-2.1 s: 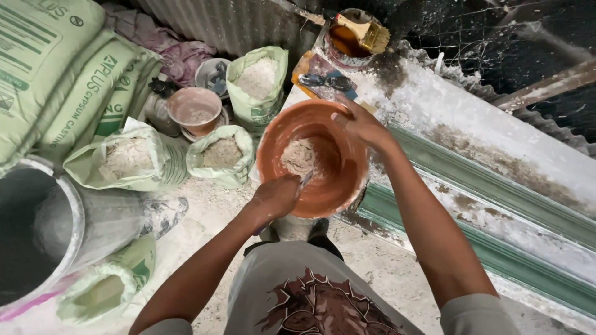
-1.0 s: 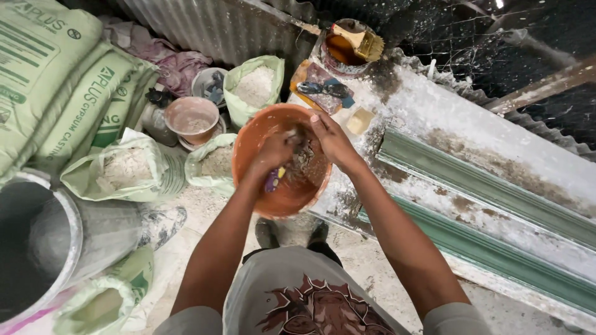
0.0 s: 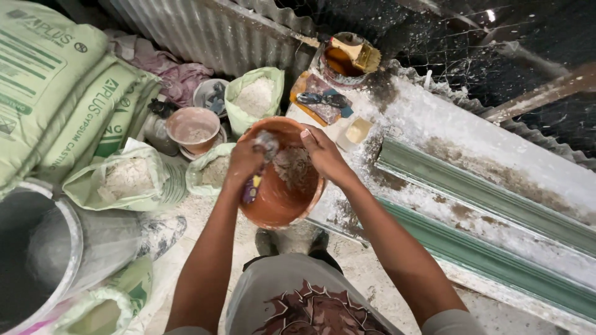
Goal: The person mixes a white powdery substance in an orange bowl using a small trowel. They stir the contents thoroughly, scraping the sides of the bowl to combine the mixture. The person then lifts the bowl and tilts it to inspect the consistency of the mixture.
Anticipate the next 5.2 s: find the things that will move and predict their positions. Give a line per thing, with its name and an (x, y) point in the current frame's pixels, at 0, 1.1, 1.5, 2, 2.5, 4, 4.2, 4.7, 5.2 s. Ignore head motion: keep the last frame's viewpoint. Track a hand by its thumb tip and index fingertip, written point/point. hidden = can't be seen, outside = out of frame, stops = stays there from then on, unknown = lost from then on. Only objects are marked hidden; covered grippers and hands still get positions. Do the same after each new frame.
orange plastic bowl: (279, 172) (270, 180) (271, 178) (279, 170) (305, 200) (281, 179) (283, 181) (285, 179) (286, 176)
small trowel with purple and yellow handle: (258, 169) (244, 178) (246, 189) (250, 205) (300, 211) (298, 205) (316, 196) (304, 213) (335, 200)
left hand: (264, 153)/(268, 151) (250, 165)/(259, 165) (244, 156)/(250, 146) (267, 201)/(260, 201) (308, 206)/(306, 205) (311, 180)/(313, 175) (312, 181)/(312, 182) (322, 188)/(322, 188) (315, 191)/(314, 196)
right hand: (303, 132)/(298, 126) (275, 134)/(273, 131) (277, 133)/(275, 129) (307, 133)/(302, 122) (316, 156)/(323, 153) (290, 139)/(281, 134) (293, 142)/(286, 135) (299, 138)/(290, 131) (304, 137)/(296, 131)

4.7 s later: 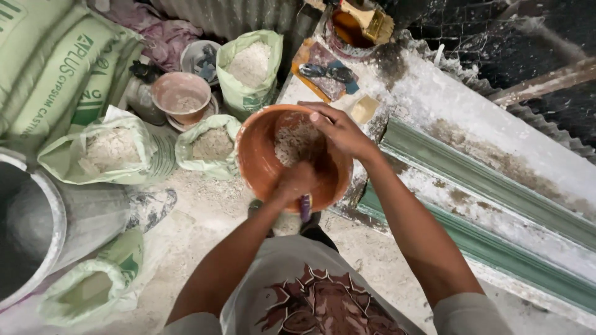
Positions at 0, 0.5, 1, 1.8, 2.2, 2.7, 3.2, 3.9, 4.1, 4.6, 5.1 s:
orange plastic bowl: (293, 158) (294, 155) (297, 160) (296, 158) (294, 159) (291, 158) (293, 162) (288, 161) (287, 158) (281, 156) (282, 157)
small trowel with purple and yellow handle: (306, 191) (339, 180) (307, 197) (311, 186) (325, 177) (306, 172) (300, 179) (289, 188) (286, 191) (278, 181) (278, 188)
left hand: (326, 166)/(326, 165) (319, 170)/(317, 174) (314, 180)/(310, 183) (316, 173)/(316, 176) (317, 153)/(319, 158) (307, 152)/(313, 143) (298, 154)/(301, 139) (310, 178)/(307, 154) (305, 178)/(292, 162) (295, 160)/(296, 144) (290, 166)/(285, 163)
right hand: (312, 114)/(300, 105) (317, 113)/(306, 105) (319, 120)/(307, 110) (321, 120)/(309, 108) (316, 119)/(304, 108) (306, 116)/(297, 107) (294, 119)/(284, 113) (283, 116)/(275, 110) (282, 116)/(272, 110) (281, 113)/(275, 105) (281, 110)/(276, 104)

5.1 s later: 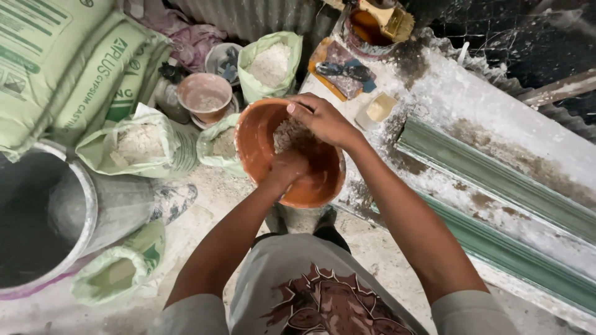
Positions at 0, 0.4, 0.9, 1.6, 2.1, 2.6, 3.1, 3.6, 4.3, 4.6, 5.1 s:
orange plastic bowl: (290, 153) (290, 151) (289, 146) (281, 153) (280, 153) (328, 135) (340, 144) (359, 155) (356, 153) (354, 158) (349, 158)
small trowel with purple and yellow handle: (288, 184) (287, 190) (285, 177) hidden hidden (274, 144) (282, 173) (251, 169) (264, 149) (268, 162) (259, 153)
left hand: (301, 163)/(297, 159) (300, 177)/(298, 176) (292, 171)/(293, 170) (295, 150)/(291, 135) (294, 136)/(294, 130) (276, 151)/(279, 139) (286, 165)/(291, 163) (251, 158)/(248, 146) (273, 161)/(262, 137) (276, 175)/(268, 149) (257, 147)/(243, 137)
right hand: (290, 106)/(286, 100) (290, 106)/(288, 99) (297, 98)/(292, 95) (279, 109)/(276, 102) (282, 107)/(278, 102) (374, 109)/(371, 100) (385, 140)/(387, 117) (395, 169)/(399, 149) (388, 172)/(394, 152) (385, 175)/(392, 157) (381, 176)/(388, 155)

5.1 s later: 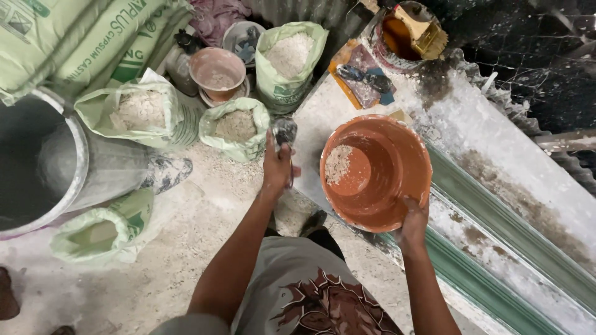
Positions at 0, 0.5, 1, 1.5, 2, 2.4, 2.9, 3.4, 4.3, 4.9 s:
orange plastic bowl: (375, 174) (372, 171) (368, 168) (343, 151) (342, 150) (346, 153) (430, 206) (358, 169) (241, 123) (260, 99)
small trowel with purple and yellow handle: (286, 151) (297, 141) (288, 132) (312, 135) (302, 137) (301, 163) (338, 123) (352, 122) (378, 119) (378, 119)
left hand: (286, 145)/(273, 132) (300, 146)/(296, 129) (285, 155)/(278, 134) (298, 131)/(304, 129) (293, 145)/(297, 139) (294, 150)/(295, 147) (330, 129)/(333, 126) (291, 149)/(303, 144) (187, 156)/(186, 143) (253, 138)/(227, 99)
right hand: (404, 198)/(414, 178) (402, 198)/(413, 181) (407, 188)/(417, 169) (379, 138)/(379, 109) (378, 135)/(379, 109) (394, 145)/(396, 123) (472, 235)/(483, 216) (414, 182)/(414, 162) (310, 99)/(287, 104) (327, 106)/(301, 105)

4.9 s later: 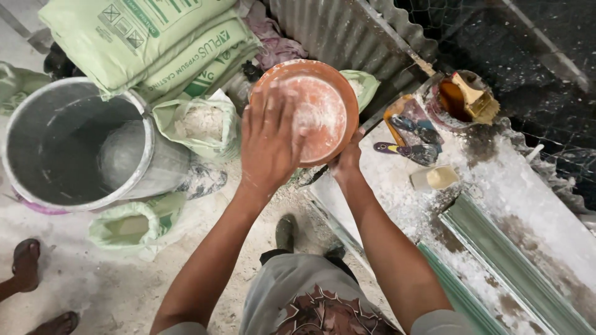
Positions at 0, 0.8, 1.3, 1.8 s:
orange plastic bowl: (304, 114) (322, 122) (332, 113) (344, 124)
left hand: (301, 130)/(288, 95) (352, 111)/(330, 40) (356, 129)/(334, 57) (284, 125)/(278, 106)
right hand: (363, 129)/(339, 125) (369, 141)/(343, 127) (373, 141)/(350, 124) (408, 146)/(393, 132)

